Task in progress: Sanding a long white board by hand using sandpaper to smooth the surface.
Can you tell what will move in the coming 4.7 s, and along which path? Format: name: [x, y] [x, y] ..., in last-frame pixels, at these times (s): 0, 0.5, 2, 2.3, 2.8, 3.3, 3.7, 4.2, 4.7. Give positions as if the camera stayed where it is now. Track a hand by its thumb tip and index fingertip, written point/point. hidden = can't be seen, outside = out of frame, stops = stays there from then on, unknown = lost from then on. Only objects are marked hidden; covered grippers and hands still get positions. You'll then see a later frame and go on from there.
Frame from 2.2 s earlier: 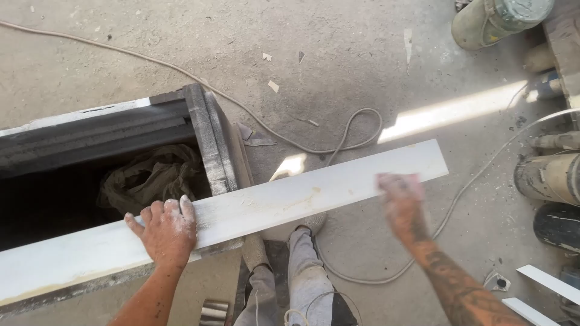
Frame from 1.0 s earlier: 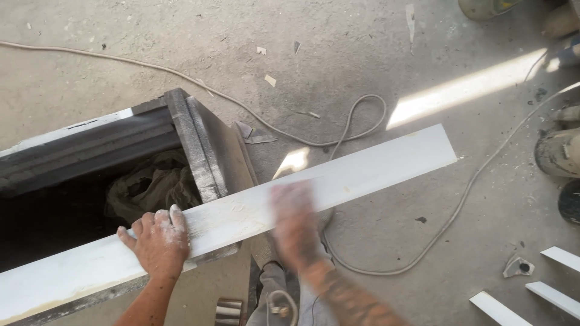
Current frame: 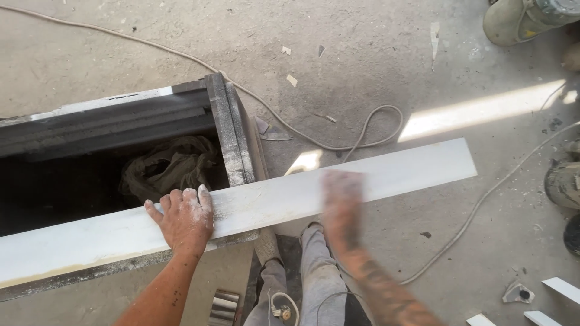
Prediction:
long white board: [231, 211] [226, 212] [262, 204] [264, 205] [254, 208] [240, 210] [238, 208] [200, 210] [243, 220]
pink sandpaper: [343, 185] [389, 168] [458, 151] [414, 154] [465, 148] [451, 156] [313, 195] [379, 274] outside
left hand: [201, 187]/[191, 202] [201, 188]/[192, 202] [189, 208]/[183, 194] [189, 198]/[182, 194] [186, 192]/[182, 203] [193, 192]/[192, 204] [195, 192]/[192, 203] [247, 202]/[235, 178] [259, 279]/[245, 253]
right hand: [332, 193]/[328, 174] [375, 177]/[370, 161] [435, 155]/[428, 141] [406, 163]/[406, 147] [449, 148]/[443, 138] [426, 165]/[426, 149] [310, 215]/[292, 202] unknown

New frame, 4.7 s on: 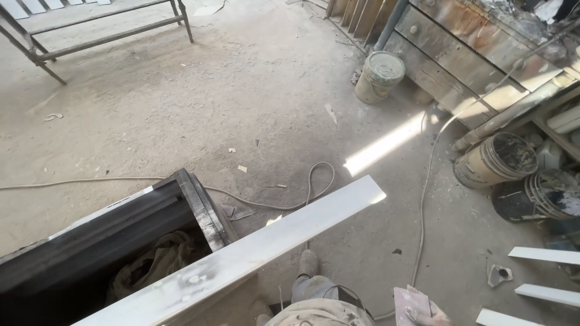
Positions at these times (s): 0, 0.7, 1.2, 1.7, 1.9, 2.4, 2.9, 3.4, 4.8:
long white board: [227, 265] [236, 271] [267, 250] [255, 239] stops
pink sandpaper: [411, 306] [402, 273] [354, 184] [335, 163] [344, 156] [347, 154] [342, 154] [344, 155] [335, 164]
left hand: [252, 311]/[235, 294] [219, 260]/[209, 256] [196, 234]/[201, 260] [192, 224]/[201, 248] [191, 222]/[200, 247] [193, 217]/[199, 244] [193, 218]/[202, 247] stops
right hand: [409, 308]/[409, 290] [396, 257]/[395, 265] [348, 183]/[353, 187] [331, 162]/[335, 166] [343, 155]/[349, 158] [344, 153]/[348, 157] [337, 152]/[346, 153] [340, 154]/[343, 156] [326, 163]/[333, 163]

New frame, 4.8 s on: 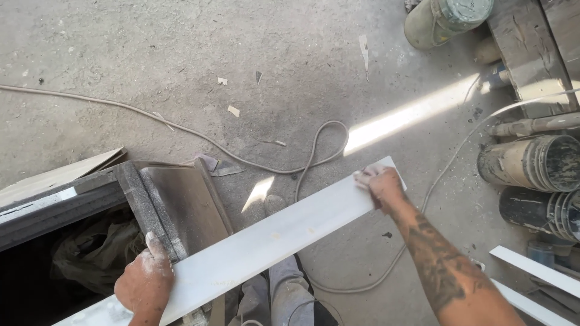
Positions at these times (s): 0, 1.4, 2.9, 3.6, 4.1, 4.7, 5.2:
long white board: [231, 260] [239, 253] [241, 255] [199, 277] [186, 279] stops
pink sandpaper: [365, 177] [403, 197] [381, 181] [319, 231] [313, 235] [331, 221] [329, 216]
right hand: [354, 174]/[363, 170] [404, 191]/[406, 198] [378, 171]/[383, 185] [315, 225]/[319, 239] [300, 235]/[308, 237] [322, 220]/[331, 222] [322, 220]/[329, 216]

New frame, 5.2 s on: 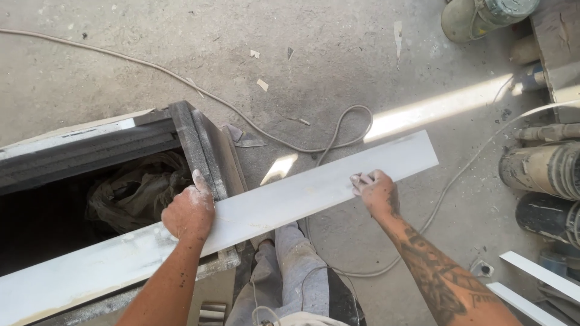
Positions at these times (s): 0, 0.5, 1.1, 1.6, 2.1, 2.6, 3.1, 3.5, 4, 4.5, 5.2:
long white board: [222, 223] [219, 224] [208, 229] [209, 229] stops
pink sandpaper: [361, 181] [352, 182] [325, 183] [321, 185] [318, 186] [323, 193] [314, 175] [317, 180] [330, 176] [306, 199] [319, 192]
right hand: [354, 183]/[359, 181] [349, 184]/[353, 179] [319, 189]/[325, 186] [314, 191]/[323, 189] [309, 194]/[320, 190] [312, 203]/[325, 196] [302, 182]/[314, 177] [309, 189]/[320, 185] [324, 180]/[329, 175] [301, 204]/[306, 201] [315, 183]/[317, 171]

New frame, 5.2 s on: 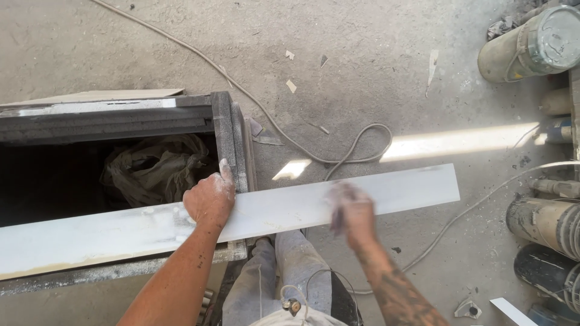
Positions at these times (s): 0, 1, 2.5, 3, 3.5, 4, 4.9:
long white board: [228, 217] [277, 208] [278, 208] [237, 214] [201, 218] [178, 217] [183, 225]
pink sandpaper: [338, 204] [393, 206] [394, 198] [291, 219] [336, 216] [322, 212] [313, 205]
left hand: [226, 163]/[223, 190] [217, 160]/[212, 191] [216, 159]/[209, 184] [218, 162]/[216, 193] [226, 162]/[227, 192] [102, 196]/[99, 209] [91, 199]/[91, 217]
right hand: [336, 195]/[339, 183] [388, 206]/[384, 197] [379, 202]/[383, 188] [268, 239]/[265, 222] [324, 232]/[314, 215] [302, 214]/[302, 195] [292, 208]/[287, 187]

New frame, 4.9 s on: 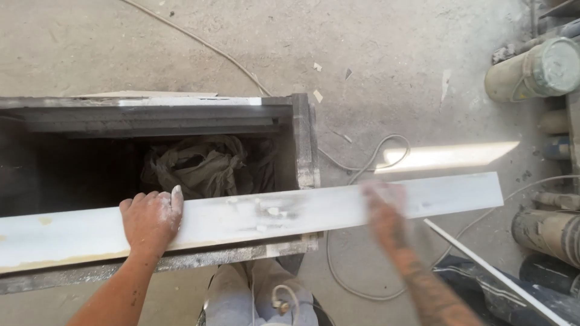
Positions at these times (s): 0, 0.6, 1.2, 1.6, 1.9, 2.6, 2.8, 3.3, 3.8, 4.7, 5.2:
long white board: [254, 216] [257, 212] [252, 213] [244, 213] [209, 212] [247, 229] [260, 227] [246, 227] [236, 231] stops
pink sandpaper: [386, 197] [403, 216] [389, 227] [233, 244] [353, 229] [254, 254] [371, 248] [223, 271] [173, 281] [336, 264] [292, 270]
left hand: [176, 188]/[168, 207] [173, 187]/[167, 217] [174, 186]/[167, 212] [178, 187]/[170, 194] [106, 213]/[95, 195] [226, 202]/[221, 203] [134, 211]/[127, 212] [121, 204]/[106, 235] [121, 205]/[110, 232] [124, 205]/[115, 226] [122, 205]/[109, 237]
right hand: [365, 200]/[358, 180] [387, 227]/[375, 209] [370, 232]/[365, 214] [223, 256]/[218, 242] [337, 231]/[331, 219] [244, 265]/[233, 252] [345, 252]/[345, 236] [199, 275]/[192, 274] [156, 281]/[153, 276] [314, 259]/[318, 235] [272, 265]/[266, 253]

